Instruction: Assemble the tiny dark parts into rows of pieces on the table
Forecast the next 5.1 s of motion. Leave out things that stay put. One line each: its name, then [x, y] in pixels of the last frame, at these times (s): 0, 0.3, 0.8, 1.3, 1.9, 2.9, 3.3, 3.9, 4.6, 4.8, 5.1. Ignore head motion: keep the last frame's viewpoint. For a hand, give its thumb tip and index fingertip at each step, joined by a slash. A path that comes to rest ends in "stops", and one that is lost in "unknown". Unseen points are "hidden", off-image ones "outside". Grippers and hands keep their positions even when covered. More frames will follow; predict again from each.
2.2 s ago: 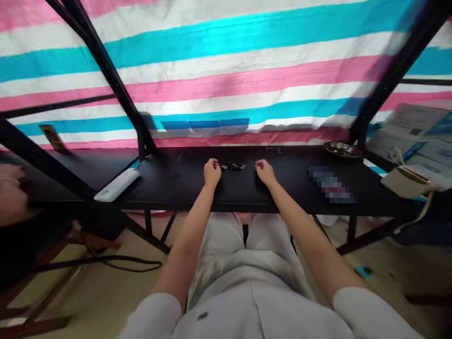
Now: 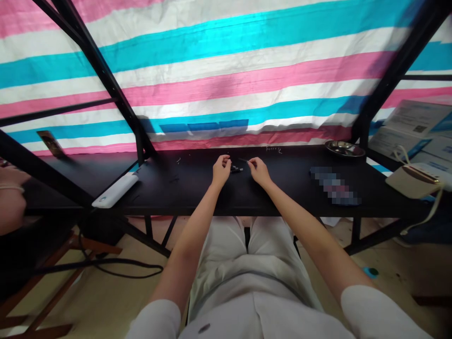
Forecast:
small black stick piece: [240, 160] [241, 165] [239, 167] [239, 169] [241, 170] [273, 157] stops
left hand: [229, 161]/[230, 157] [237, 164]/[237, 161] [232, 163]/[233, 172] [232, 164]/[233, 169] [240, 172]/[242, 169] [237, 171]/[239, 170] [237, 172]/[239, 170] [236, 172]/[239, 170] stops
right hand: [250, 163]/[249, 164] [249, 166]/[246, 167] [247, 167]/[243, 167] [247, 170]/[245, 171] [244, 172]/[241, 173] [272, 158]/[273, 158] [272, 158]/[273, 158] [276, 160]/[275, 158] [275, 165]/[276, 162] [256, 166]/[256, 165] [247, 171]/[244, 168]

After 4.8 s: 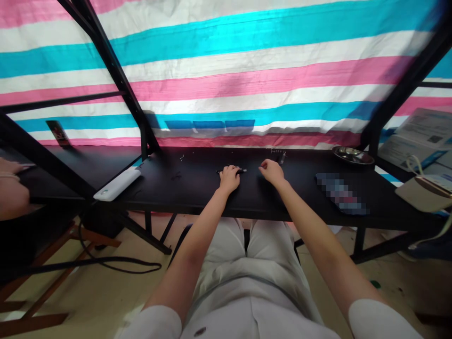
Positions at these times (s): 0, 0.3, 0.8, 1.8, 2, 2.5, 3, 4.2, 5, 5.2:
small black stick piece: hidden hidden [244, 169] [244, 168] [244, 168] [242, 168] [243, 168] [277, 165] hidden hidden
left hand: [239, 175]/[242, 171] [237, 175]/[240, 171] [240, 172]/[243, 170] [238, 165]/[239, 173] [237, 165]/[239, 173] [235, 164]/[235, 172] [239, 167]/[241, 170] [240, 172]/[243, 172] stops
right hand: [261, 168]/[261, 167] [251, 172]/[248, 169] [249, 169]/[248, 171] [250, 168]/[251, 175] [249, 169]/[250, 174] [249, 171]/[246, 169] [249, 172]/[246, 171] [276, 165]/[277, 166] [282, 166]/[283, 166] [281, 166]/[283, 166]

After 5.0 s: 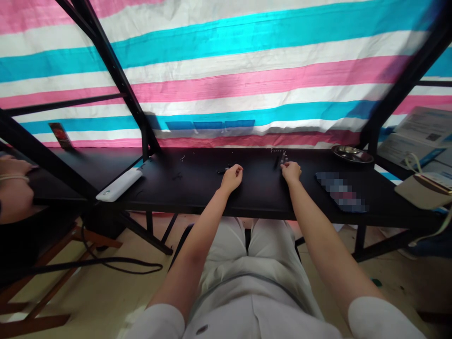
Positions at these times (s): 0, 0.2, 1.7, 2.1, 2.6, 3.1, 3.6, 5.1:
left hand: [240, 172]/[243, 171] [240, 172]/[243, 171] [224, 169]/[226, 167] [226, 167]/[228, 165] [226, 169]/[229, 169] [228, 168]/[230, 164] [238, 165]/[240, 164] [239, 165]/[238, 165]
right hand: [281, 165]/[283, 165] [281, 165]/[283, 165] [283, 169]/[283, 170] [250, 169]/[248, 167] [241, 169]/[241, 168] [244, 169]/[243, 170] [249, 169]/[246, 167] [249, 167]/[248, 169]

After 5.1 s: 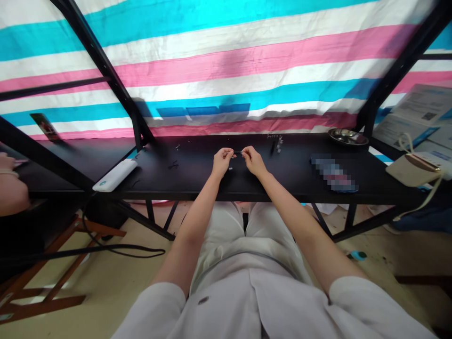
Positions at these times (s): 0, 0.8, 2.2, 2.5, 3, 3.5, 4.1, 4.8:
small black stick piece: [237, 152] [238, 156] [259, 150] [273, 149] stops
right hand: [244, 153]/[243, 154] [242, 157]/[239, 156] [259, 152]/[260, 153] [274, 152]/[274, 152] [273, 153]/[273, 153] [275, 154]/[278, 153] [276, 155]/[280, 154] [232, 170]/[232, 165]

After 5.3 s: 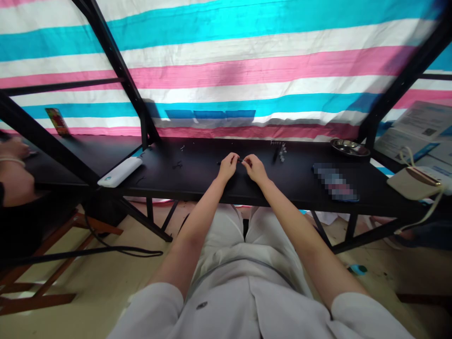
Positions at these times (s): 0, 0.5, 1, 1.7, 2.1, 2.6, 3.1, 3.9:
small black stick piece: [240, 160] [237, 160] [240, 161] [241, 161] [238, 160] [232, 156] [259, 158] [276, 158]
left hand: [236, 156]/[239, 158] [233, 155]/[233, 157] [242, 159]/[239, 158] [243, 159]/[239, 159] [241, 157]/[238, 159] [236, 155]/[234, 157] [261, 162]/[259, 163] [277, 161]/[275, 161]
right hand: [244, 162]/[243, 162] [244, 163]/[243, 163] [243, 163]/[242, 162] [245, 164]/[243, 164] [244, 165]/[242, 165] [251, 161]/[250, 161] [280, 162]/[280, 163] [282, 162]/[282, 162]

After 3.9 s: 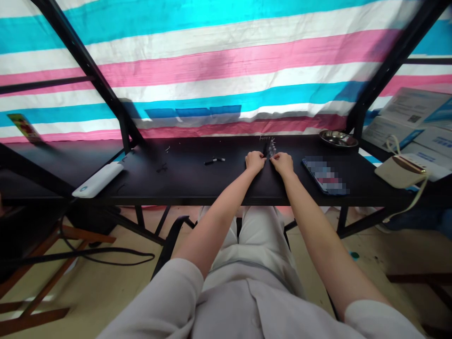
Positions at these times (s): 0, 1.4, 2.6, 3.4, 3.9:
small black stick piece: [219, 159] [219, 159] [231, 157] stops
left hand: [266, 158]/[265, 158] [204, 158]/[207, 154] [223, 160]/[226, 158] [229, 161]/[230, 159] [229, 160]/[230, 162]
right hand: [271, 159]/[272, 159] [260, 162]/[263, 169] [234, 158]/[235, 155] [237, 160]/[237, 161] [237, 160]/[237, 163]

